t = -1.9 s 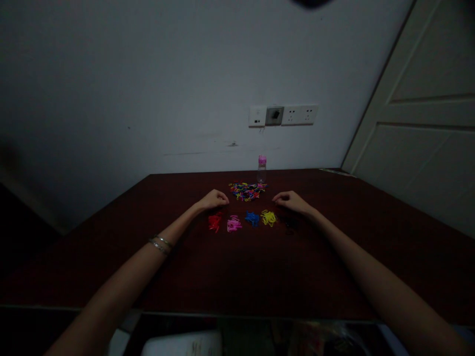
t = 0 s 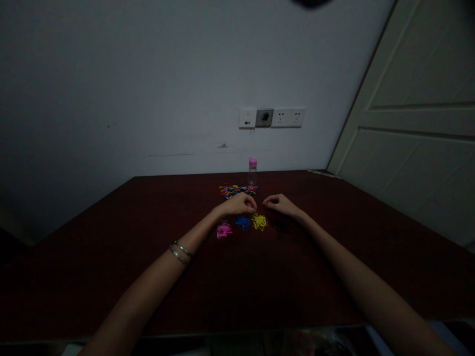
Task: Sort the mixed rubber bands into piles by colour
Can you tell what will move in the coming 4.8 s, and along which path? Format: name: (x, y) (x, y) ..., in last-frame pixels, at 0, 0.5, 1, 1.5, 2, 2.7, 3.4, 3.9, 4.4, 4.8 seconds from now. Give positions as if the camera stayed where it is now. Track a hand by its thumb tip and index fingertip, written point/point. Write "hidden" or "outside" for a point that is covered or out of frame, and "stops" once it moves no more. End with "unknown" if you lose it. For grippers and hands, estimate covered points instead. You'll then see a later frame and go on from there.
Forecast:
left hand: (253, 212)/(255, 211) (232, 198)/(232, 198) (234, 201)/(234, 201) (235, 202)/(236, 202) (237, 204)/(236, 204) (235, 201)/(236, 202) (242, 204)/(249, 200) (221, 196)/(224, 194) (221, 197)/(224, 195) (229, 199)/(229, 199)
right hand: (267, 205)/(263, 205) (250, 201)/(249, 198) (250, 200)/(250, 197) (255, 199)/(254, 192) (266, 212)/(259, 207) (268, 210)/(264, 207) (269, 206)/(265, 204) (254, 202)/(250, 196) (256, 201)/(250, 194) (234, 223)/(225, 217)

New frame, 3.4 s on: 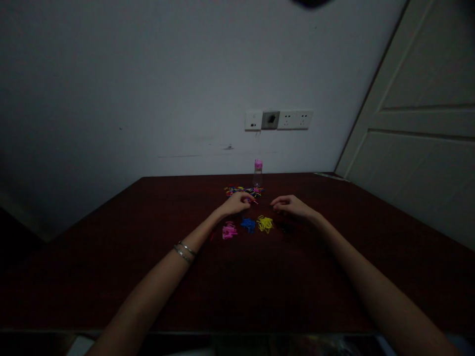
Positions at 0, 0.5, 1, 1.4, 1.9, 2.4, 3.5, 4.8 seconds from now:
left hand: (248, 206)/(254, 202) (226, 198)/(229, 196) (227, 199)/(230, 197) (235, 200)/(234, 201) (237, 204)/(237, 202) (237, 204)/(238, 203) (236, 197)/(237, 199) (247, 209)/(249, 211)
right hand: (274, 209)/(271, 207) (259, 204)/(256, 198) (261, 203)/(256, 196) (240, 224)/(231, 219) (261, 200)/(259, 197) (277, 199)/(274, 195) (273, 200)/(271, 197) (258, 200)/(258, 203)

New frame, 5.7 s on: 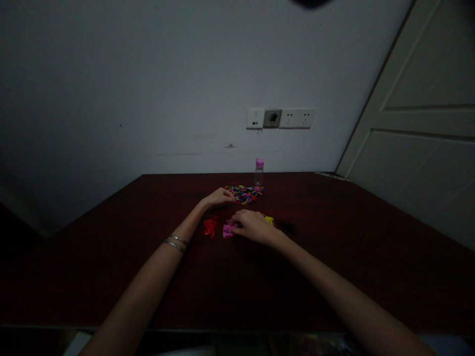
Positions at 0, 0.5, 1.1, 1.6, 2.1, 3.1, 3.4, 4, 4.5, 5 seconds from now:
red rubber band: hidden hidden hidden (222, 208) (206, 222) hidden hidden hidden hidden hidden
red rubber band: hidden hidden hidden hidden (253, 198) (221, 217) (210, 233) hidden hidden hidden
left hand: (235, 201)/(235, 203) (236, 204)/(238, 203) (231, 204)/(232, 204) (219, 206)/(221, 208) (204, 223)/(206, 225) (215, 196)/(217, 197) (217, 195)/(219, 196) (234, 202)/(236, 200) (242, 203)/(241, 204) (236, 203)/(237, 204)
right hand: (232, 229)/(233, 226) (258, 200)/(257, 202) (272, 197)/(272, 199) (269, 202)/(266, 200) (254, 200)/(253, 197) (226, 216)/(222, 217) (217, 234)/(211, 232) (270, 194)/(268, 196) (279, 197)/(278, 197) (278, 199)/(277, 199)

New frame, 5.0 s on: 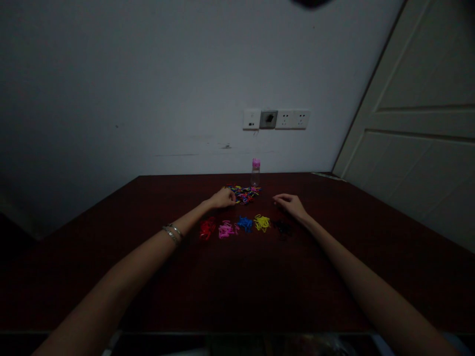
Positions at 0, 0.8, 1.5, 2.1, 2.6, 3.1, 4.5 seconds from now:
yellow rubber band: (237, 203) (265, 214) hidden hidden hidden hidden hidden
left hand: (233, 203)/(234, 205) (261, 215)/(262, 215) (235, 227)/(235, 222) (234, 230)/(234, 227) (229, 222)/(231, 223) (230, 200)/(232, 196) (242, 195)/(243, 196)

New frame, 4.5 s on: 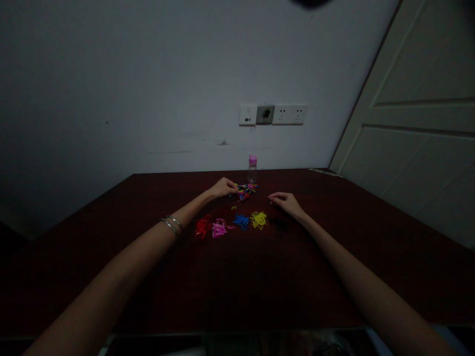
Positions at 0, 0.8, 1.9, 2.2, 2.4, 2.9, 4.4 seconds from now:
left hand: (239, 192)/(239, 194) (229, 182)/(229, 190) (205, 181)/(211, 190) (205, 182)/(210, 190) (205, 182)/(210, 190) (205, 182)/(210, 190) (232, 207)/(234, 208)
right hand: (272, 198)/(269, 198) (271, 198)/(269, 198) (252, 196)/(246, 195) (253, 192)/(249, 189) (253, 191)/(251, 188) (238, 196)/(236, 192) (270, 192)/(268, 191)

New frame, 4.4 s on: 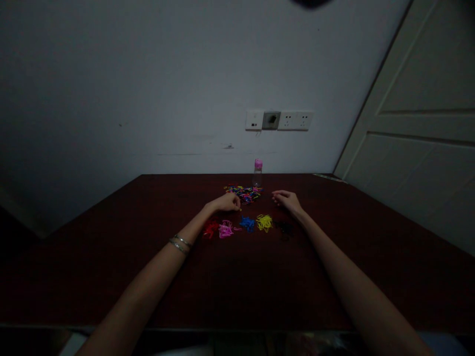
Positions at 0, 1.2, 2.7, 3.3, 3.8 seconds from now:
left hand: (237, 210)/(239, 211) (229, 191)/(229, 194) (227, 193)/(227, 196) stops
right hand: (275, 195)/(273, 194) (262, 208)/(259, 212) (261, 215)/(258, 221) (278, 222)/(275, 218) (280, 221)/(279, 223)

